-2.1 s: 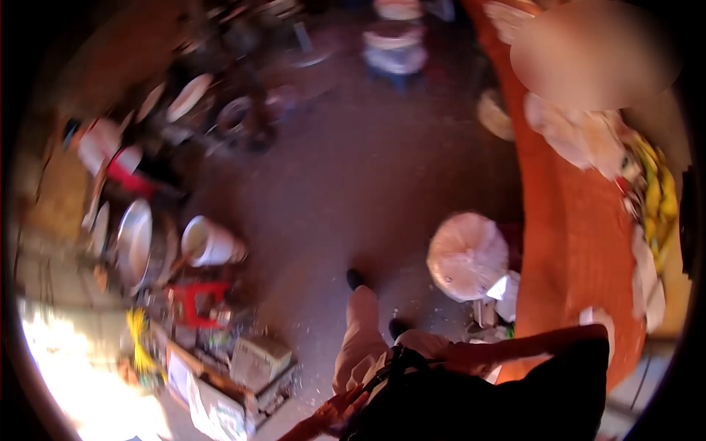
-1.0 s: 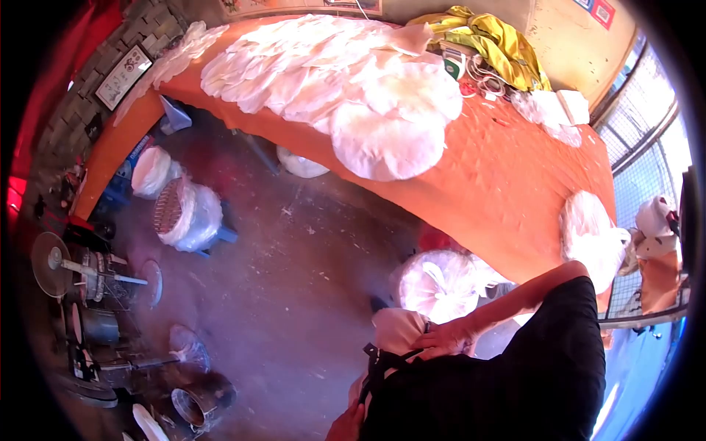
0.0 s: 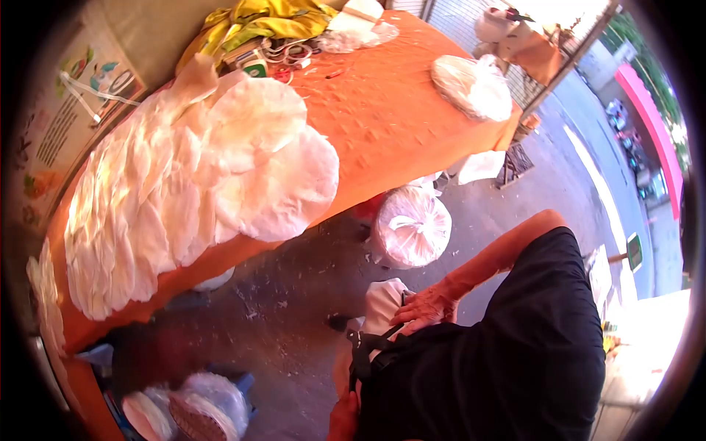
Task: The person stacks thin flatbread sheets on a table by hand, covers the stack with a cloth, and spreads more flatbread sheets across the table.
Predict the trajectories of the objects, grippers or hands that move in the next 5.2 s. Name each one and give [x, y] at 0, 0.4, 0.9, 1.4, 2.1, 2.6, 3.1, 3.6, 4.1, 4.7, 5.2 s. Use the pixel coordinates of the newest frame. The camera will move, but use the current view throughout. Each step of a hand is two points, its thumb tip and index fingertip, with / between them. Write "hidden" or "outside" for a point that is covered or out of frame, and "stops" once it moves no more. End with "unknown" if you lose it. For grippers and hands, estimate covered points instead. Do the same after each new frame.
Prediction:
thin round flatbread sheet: [278, 185] [278, 185] [278, 185] [280, 186] [262, 167] [228, 136] [253, 140] [188, 108] [134, 160] [153, 175] [153, 175]
thin round flatbread sheet: [252, 119] [252, 119] [252, 119] [252, 119] [252, 119] [252, 119] [252, 119] [252, 119] [256, 120] [261, 122] [208, 97]
left hand: [355, 391]/[351, 387] [317, 375]/[320, 368] [291, 359]/[287, 339] [249, 356]/[241, 323] [201, 359]/[197, 325] [194, 361]/[190, 327] [191, 343]/[191, 307] [172, 323]/[178, 281] [145, 275]/[143, 255] [137, 222]/[135, 212] [98, 191]/[98, 194]
right hand: [446, 331]/[391, 338] [423, 334]/[373, 325] [381, 275]/[328, 274] [316, 181]/[336, 162] [290, 109]/[299, 111] [257, 78]/[267, 82] [279, 119]/[285, 117] [195, 66]/[194, 71] [159, 116]/[164, 117] [296, 131]/[304, 138] [244, 46]/[247, 42]

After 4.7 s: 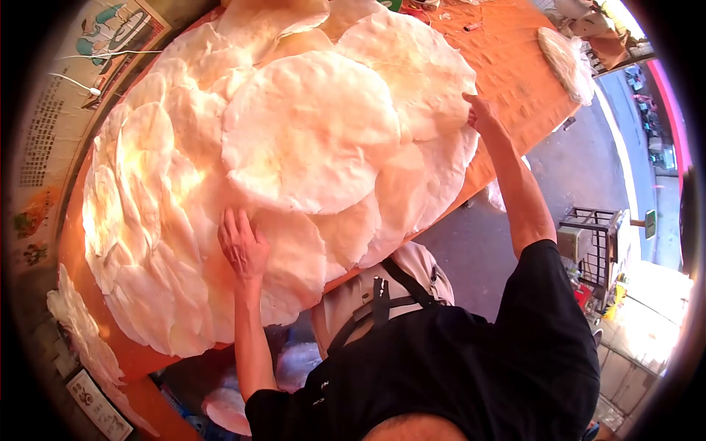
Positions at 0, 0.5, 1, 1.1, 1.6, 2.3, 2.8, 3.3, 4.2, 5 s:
thin round flatbread sheet: [417, 72] [450, 52] [306, 19] [281, 44] [321, 101] [321, 101] [321, 101] hidden hidden hidden
thin round flatbread sheet: hidden [206, 230] [217, 163] [216, 165] [220, 170] [175, 251] [340, 33] [359, 111] [359, 111] hidden
thin round flatbread sheet: hidden hidden [445, 145] [445, 145] [445, 145] [440, 165] [465, 161] [517, 120] [334, 104] hidden
thin round flatbread sheet: [287, 259] [287, 259] [287, 259] [287, 259] [287, 259] [287, 259] [287, 259] [278, 239] [162, 264] [282, 194]
thin round flatbread sheet: hidden hidden hidden hidden hidden [400, 193] [400, 193] [400, 193] [416, 217] hidden
left hand: [251, 225]/[241, 210] [156, 199]/[157, 203] [233, 198]/[230, 193] [229, 198]/[225, 190] [219, 193]/[217, 180] [46, 239]/[45, 219] [219, 83]/[218, 56] [346, 259]/[338, 224] [101, 322]/[95, 303] unknown
right hand: [460, 91]/[465, 99] [496, 3]/outside outside [402, 17]/[398, 24] [364, 89]/[376, 102] [448, 123]/[461, 117] [478, 122]/[476, 126] [495, 31]/[493, 27] [457, 188]/[453, 188] unknown

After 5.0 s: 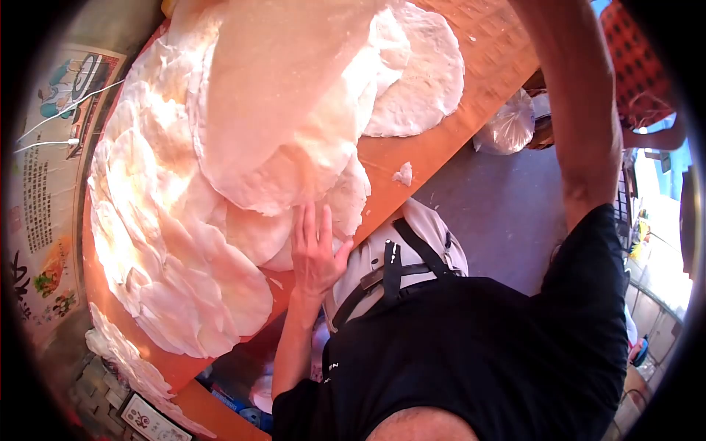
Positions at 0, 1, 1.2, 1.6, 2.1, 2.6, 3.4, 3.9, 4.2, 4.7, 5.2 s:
thin round flatbread sheet: [417, 72] [484, 23] [442, 2] [347, 37] stops
thin round flatbread sheet: [336, 209] [325, 208] [324, 213] [297, 235] [147, 142] [271, 113] stops
thin round flatbread sheet: hidden hidden hidden hidden hidden [195, 22] [214, 16] [203, 42] [263, 128] stops
thin round flatbread sheet: hidden hidden hidden hidden hidden hidden hidden hidden outside outside [263, 13]

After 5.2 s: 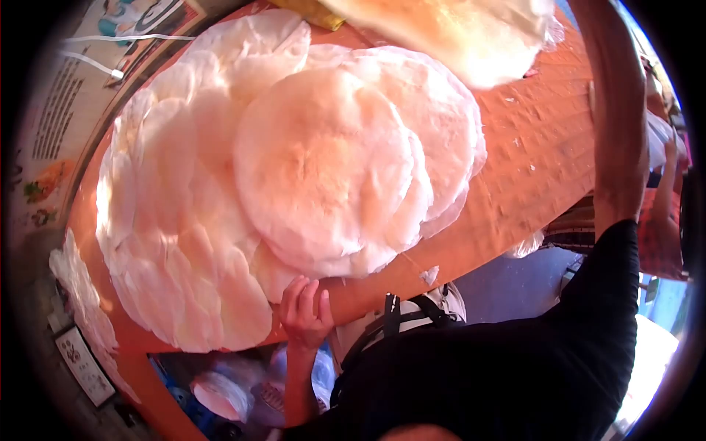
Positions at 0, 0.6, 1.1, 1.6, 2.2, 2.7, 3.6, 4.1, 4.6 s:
thin round flatbread sheet: [382, 73] [350, 131] [350, 131] [350, 131] hidden hidden hidden hidden hidden
thin round flatbread sheet: hidden [199, 231] [205, 236] [187, 263] [344, 159] [344, 159] hidden hidden hidden
thin round flatbread sheet: hidden [187, 314] [173, 333] [138, 329] [157, 333] [314, 188] [176, 281] [176, 281] hidden
thin round flatbread sheet: hidden [226, 308] [226, 308] [226, 308] [226, 308] [226, 308] [226, 308] [183, 308] [334, 133]
thin round flatbread sheet: hidden hidden hidden hidden hidden hidden [185, 283] [173, 239] [144, 215]

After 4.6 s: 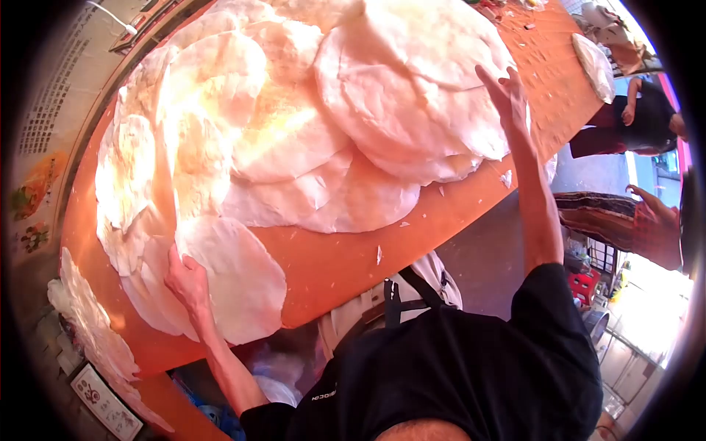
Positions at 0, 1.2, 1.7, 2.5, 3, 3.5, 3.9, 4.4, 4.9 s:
thin round flatbread sheet: [176, 165] [407, 84] [407, 84] hidden hidden hidden hidden hidden hidden
thin round flatbread sheet: [234, 276] [234, 276] [261, 288] [517, 99] hidden hidden hidden hidden hidden
thin round flatbread sheet: hidden [175, 285] [177, 275] [424, 76] [386, 76] [386, 76] [386, 76] hidden hidden
thin round flatbread sheet: hidden hidden hidden [213, 91] [213, 91] [188, 96] [427, 18] hidden hidden
thin round flatbread sheet: hidden hidden hidden hidden hidden hidden [170, 92] [401, 67] [393, 87]
left hand: [187, 257]/[179, 240] [226, 308]/[208, 304] [205, 313]/[199, 307] [436, 142]/[445, 118] [238, 185]/[217, 167] [187, 198]/[186, 185] [166, 120]/[162, 110] [442, 155]/[439, 130] [230, 216]/[205, 212]
right hand: [472, 69]/[493, 73] [438, 83]/[451, 60] [286, 262]/[282, 243] [509, 123]/[502, 135] [287, 115]/[287, 126] [220, 62]/[233, 68] [479, 46]/[481, 58] [525, 101]/[513, 113] [323, 147]/[318, 162]

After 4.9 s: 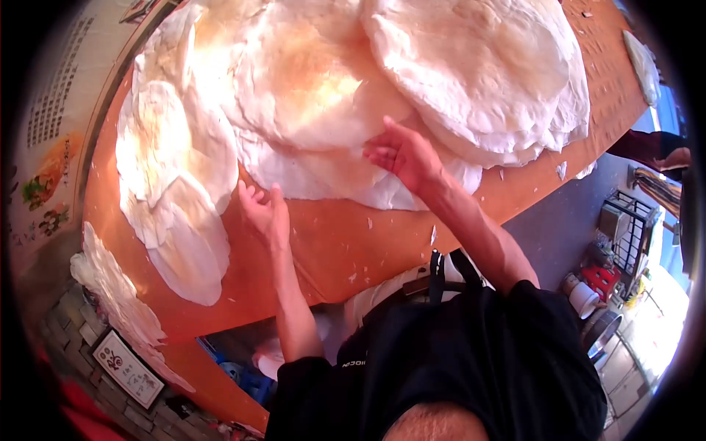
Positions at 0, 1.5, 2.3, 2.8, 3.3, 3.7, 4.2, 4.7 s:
thin round flatbread sheet: hidden [321, 192] [614, 162] stops
thin round flatbread sheet: hidden [468, 231] [468, 231] [455, 188] [570, 324] [553, 20] [513, 36] hidden
thin round flatbread sheet: hidden hidden [307, 50] [307, 50] [303, 48] [284, 38] [377, 163] [499, 34]
left hand: [273, 187]/[243, 183] [163, 283]/[135, 251] [308, 149]/[289, 124] [307, 134]/[299, 103] [288, 131]/[285, 108] [238, 123]/[242, 117] [368, 263]/[366, 249] [311, 125]/[301, 103]
right hand: [387, 118]/[378, 133] [446, 142]/[416, 120] [548, 175]/[531, 179] [453, 187]/[446, 186] [609, 226]/[596, 188] unknown

